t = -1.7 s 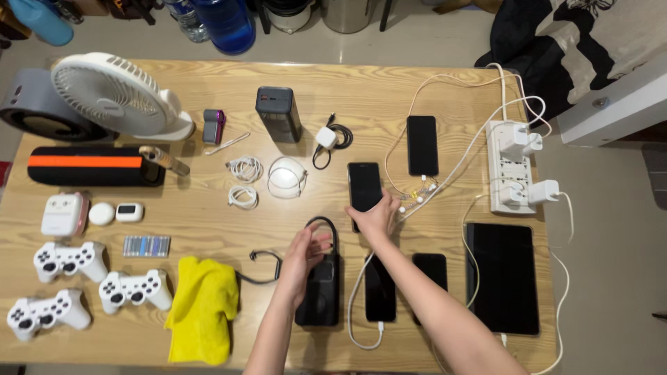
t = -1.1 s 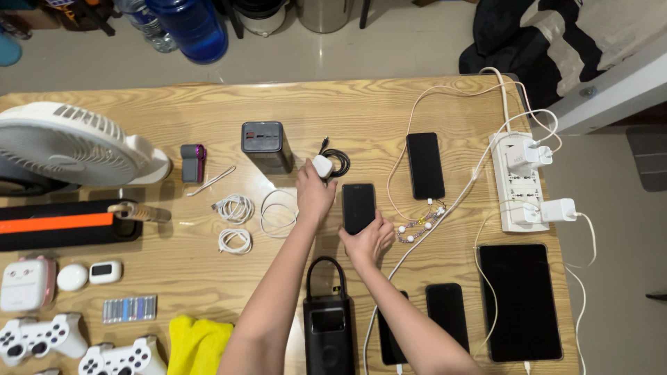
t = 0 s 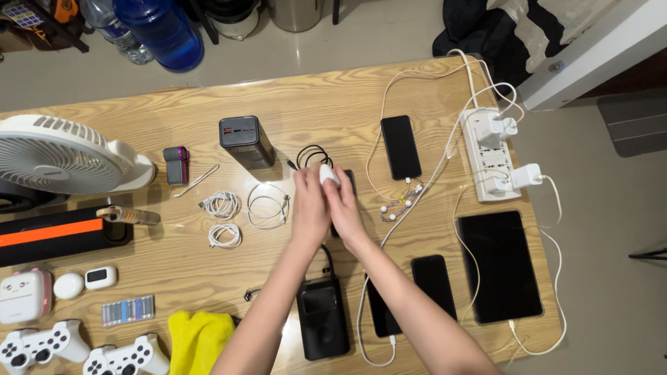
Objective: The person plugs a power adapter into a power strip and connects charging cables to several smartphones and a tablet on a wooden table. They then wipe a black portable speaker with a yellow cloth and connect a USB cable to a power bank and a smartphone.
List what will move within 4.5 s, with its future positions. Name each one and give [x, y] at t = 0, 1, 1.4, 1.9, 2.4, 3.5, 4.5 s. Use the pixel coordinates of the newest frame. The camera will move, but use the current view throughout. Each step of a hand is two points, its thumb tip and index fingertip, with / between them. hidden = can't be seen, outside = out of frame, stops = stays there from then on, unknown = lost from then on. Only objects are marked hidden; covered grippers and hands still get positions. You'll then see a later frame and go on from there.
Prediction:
white square power adapter: [328, 175] [343, 243] [345, 252] [346, 264] [346, 247] outside [534, 139]
black charging cable: [311, 157] [305, 218] [303, 221] [303, 223] [331, 267] [378, 217] [402, 219]
left hand: [330, 187]/[316, 161] [347, 265]/[335, 227] [345, 273]/[340, 235] [337, 277]/[338, 248] [323, 245]/[317, 220] [133, 256]/[136, 246] [253, 213]/[272, 220]
right hand: [328, 180]/[337, 164] [352, 221]/[329, 221] [353, 228]/[332, 232] [349, 238]/[330, 243] [355, 225]/[332, 220] outside [523, 155]/[528, 128]

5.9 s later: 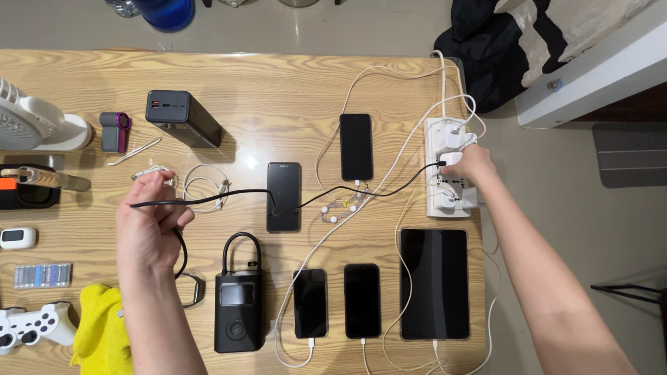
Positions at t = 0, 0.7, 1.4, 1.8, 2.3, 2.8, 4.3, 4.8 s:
white square power adapter: [451, 160] [468, 157] [474, 162] [473, 165] [465, 153] [414, 164] [468, 158] [454, 156]
black charging cable: [292, 208] [302, 203] [309, 215] [309, 213] [334, 200] [375, 205] [358, 200] [388, 208]
left hand: [157, 175]/[166, 177] [211, 199]/[207, 182] [223, 206]/[221, 188] [224, 205]/[220, 187] [261, 206]/[253, 171] [384, 195]/[367, 193] [319, 193]/[315, 192] [387, 187]/[384, 162]
right hand: [443, 173]/[457, 155] [463, 172]/[476, 158] [470, 174]/[480, 165] [468, 176]/[480, 171] [457, 166]/[471, 158] [407, 180]/[420, 158] [462, 170]/[474, 158] [446, 169]/[464, 151]

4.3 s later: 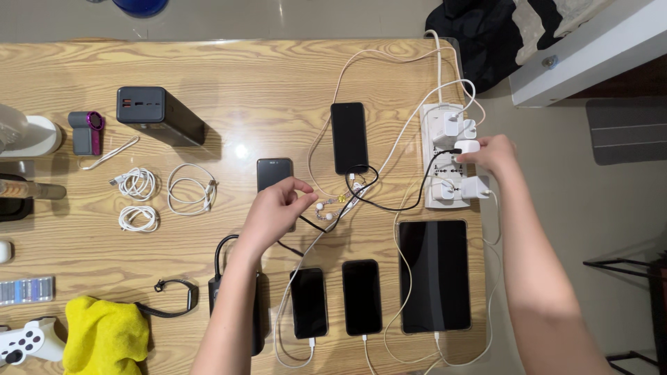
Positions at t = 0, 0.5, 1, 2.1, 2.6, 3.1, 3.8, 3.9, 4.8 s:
white square power adapter: [467, 149] [453, 149] [434, 150] [348, 177] [331, 179] [323, 180] [339, 187] [340, 188] [334, 192]
black charging cable: [354, 198] [386, 207] [383, 221] [355, 220] [346, 222] [341, 222] [347, 229] stops
left hand: [314, 196]/[309, 194] [384, 187]/[381, 160] [429, 179]/[419, 140] [355, 195]/[341, 164] [341, 197]/[324, 165] [334, 197]/[316, 165] [346, 205]/[331, 175] [347, 206]/[332, 176] [343, 209]/[326, 179]
right hand: [461, 161]/[473, 149] [446, 163]/[463, 143] [421, 166]/[442, 142] [436, 186]/[456, 183] stops

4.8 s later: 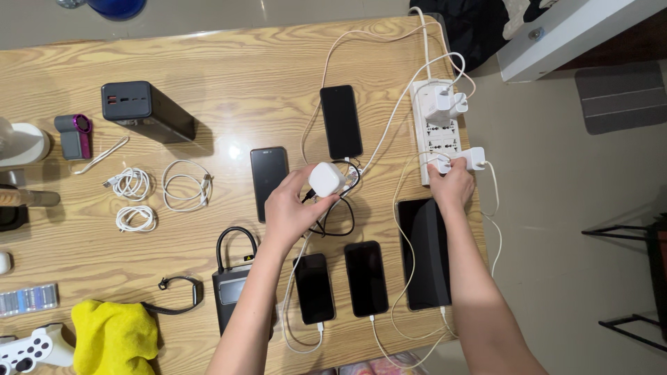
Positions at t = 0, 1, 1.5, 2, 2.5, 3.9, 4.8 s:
white square power adapter: [326, 179] [322, 183] [315, 184] [312, 183] [312, 183] [315, 183] [365, 177]
small white charger plug: [441, 165] [452, 148] [443, 129] [442, 127] [452, 123] [462, 127] [461, 119]
left hand: [337, 196]/[318, 167] [331, 200]/[313, 169] [324, 202]/[307, 173] [323, 200]/[305, 170] [321, 200]/[304, 170] [326, 200]/[308, 170] [371, 196]/[359, 164]
right hand: [430, 167]/[452, 164] [442, 148]/[459, 149] [439, 130]/[451, 132] [437, 129]/[452, 129] [446, 129]/[460, 125] [454, 132]/[476, 129] [457, 132]/[465, 130]

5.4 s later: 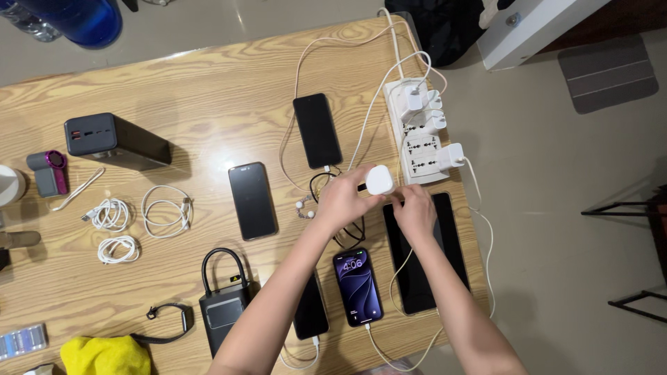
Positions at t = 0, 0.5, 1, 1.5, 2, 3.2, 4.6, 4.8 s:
white square power adapter: [379, 180] [391, 170] [396, 172] [397, 166] [402, 161] [406, 155] [420, 160] [422, 159]
black charging cable: [346, 229] [327, 195] [332, 196] [363, 223] [363, 221] [375, 210] [347, 196] [347, 195]
left hand: [383, 199]/[373, 165] [395, 187]/[385, 158] [399, 186]/[394, 159] [402, 182]/[397, 154] [409, 181]/[400, 151] [409, 171]/[403, 145] [414, 176]/[418, 150] [415, 173]/[421, 148]
right hand: [394, 199]/[397, 193] [394, 200]/[396, 194] [427, 188]/[426, 184] [437, 187]/[434, 183] [438, 188]/[436, 184] [442, 189]/[439, 186] [432, 184]/[424, 165] [433, 183]/[427, 162]

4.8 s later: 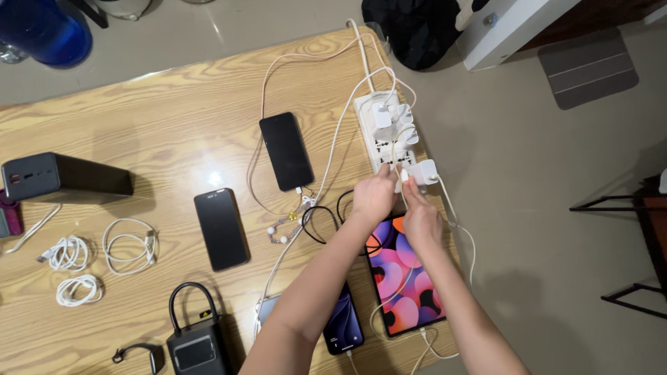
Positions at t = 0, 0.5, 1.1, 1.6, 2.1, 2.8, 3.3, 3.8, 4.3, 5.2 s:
black smartphone: [221, 229] [221, 229] [221, 229] [221, 229] [221, 229] [216, 230] [176, 214] [165, 219] [177, 221] [200, 199]
white square power adapter: [400, 177] [396, 183] [400, 184] [400, 194] stops
black charging cable: [323, 219] [323, 222] [318, 240] [294, 275] [279, 292] [300, 243] [303, 240] [305, 238] [310, 234] [290, 224]
left hand: [393, 193]/[397, 167] [391, 198]/[395, 169] [292, 220]/[293, 227] [251, 335]/[238, 343] [216, 278]/[182, 263] [243, 238]/[183, 213] [196, 209]/[134, 211] [198, 216]/[122, 212] [212, 221]/[139, 215] [230, 208]/[179, 179]
right hand: [411, 203]/[404, 181] [407, 214]/[402, 187] [397, 209]/[395, 192] [244, 276]/[225, 283] [189, 262]/[164, 227] [250, 245]/[246, 238] [231, 262]/[230, 261] [229, 259]/[231, 261] [235, 259]/[237, 262] [322, 241]/[327, 231]

